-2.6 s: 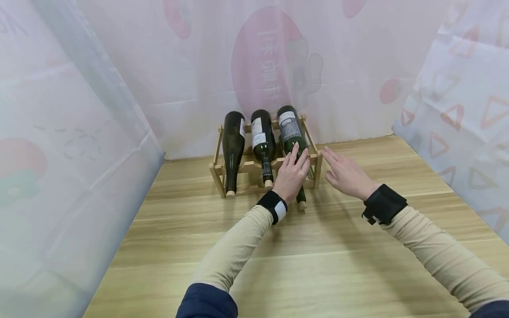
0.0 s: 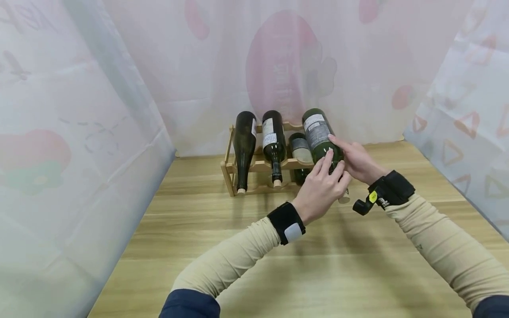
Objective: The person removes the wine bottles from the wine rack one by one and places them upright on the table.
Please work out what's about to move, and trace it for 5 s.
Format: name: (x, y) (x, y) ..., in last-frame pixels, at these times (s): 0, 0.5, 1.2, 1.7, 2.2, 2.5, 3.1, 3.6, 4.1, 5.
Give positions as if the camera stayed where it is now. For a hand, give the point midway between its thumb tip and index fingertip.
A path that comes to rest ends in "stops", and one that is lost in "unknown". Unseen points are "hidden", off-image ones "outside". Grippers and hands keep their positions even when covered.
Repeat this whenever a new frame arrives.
green wine bottle with grey label and teal neck band: (323, 143) (332, 145) (344, 145) (353, 146) (359, 147) (361, 148) (366, 148) (371, 148) (377, 148) (383, 150)
left hand: (333, 175) (344, 176) (358, 176) (368, 180) (375, 181) (376, 180) (383, 183) (389, 183) (395, 184) (402, 186)
right hand: (319, 142) (327, 141) (340, 142) (350, 144) (358, 145) (360, 145) (365, 146) (371, 147) (377, 147) (383, 149)

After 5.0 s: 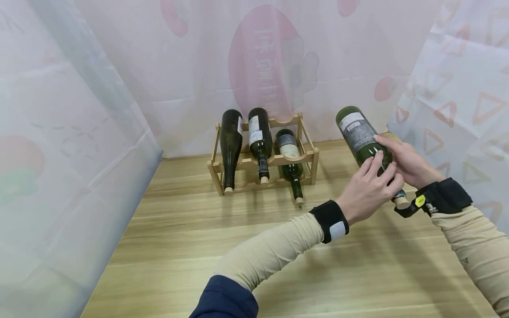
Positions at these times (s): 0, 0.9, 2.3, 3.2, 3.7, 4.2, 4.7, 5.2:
green wine bottle with grey label and teal neck band: (364, 143) (363, 140) (366, 147) (380, 135) (382, 135) (384, 139) (387, 142) (390, 143)
left hand: (383, 177) (384, 163) (381, 147) (362, 141) (357, 154) (363, 158) (368, 161) (371, 160)
right hand: (364, 142) (376, 142) (363, 146) (372, 118) (378, 109) (381, 110) (386, 110) (389, 110)

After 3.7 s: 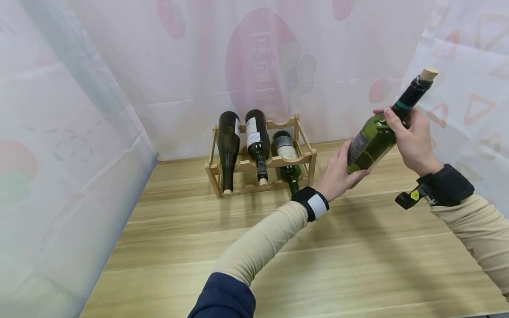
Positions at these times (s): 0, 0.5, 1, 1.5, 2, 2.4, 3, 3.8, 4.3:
green wine bottle with grey label and teal neck band: (379, 135) (381, 140) (385, 143) (387, 144) (391, 144) (392, 145) stops
left hand: (355, 155) (361, 159) (365, 161) (369, 161) (372, 160) (374, 161) stops
right hand: (375, 110) (378, 111) (383, 111) (386, 111) (390, 111) (390, 112) stops

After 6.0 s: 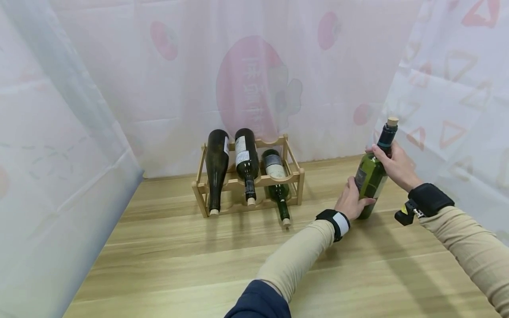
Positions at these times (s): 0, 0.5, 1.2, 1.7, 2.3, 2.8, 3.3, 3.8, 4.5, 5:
left hand: (359, 188) (358, 189) (357, 188) (357, 188) (357, 187) (358, 188) (355, 191) (329, 192) (308, 195) (299, 198)
right hand: (364, 146) (362, 148) (362, 148) (361, 147) (362, 146) (366, 152) (374, 175) (360, 195) (329, 186) (317, 187)

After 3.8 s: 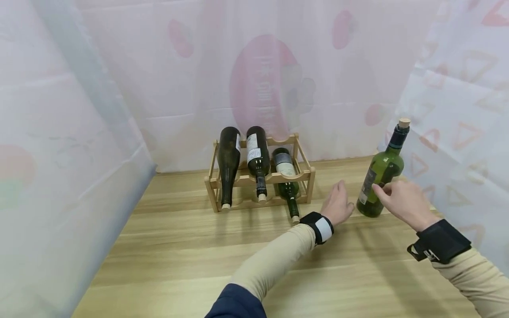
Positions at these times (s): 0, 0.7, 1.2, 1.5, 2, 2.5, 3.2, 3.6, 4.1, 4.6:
left hand: (340, 191) (319, 194) (309, 196) (298, 198) (286, 198) (277, 200) (260, 207) (259, 205) (254, 196) (254, 187)
right hand: (372, 195) (340, 186) (328, 185) (321, 185) (314, 184) (308, 180) (299, 182) stops

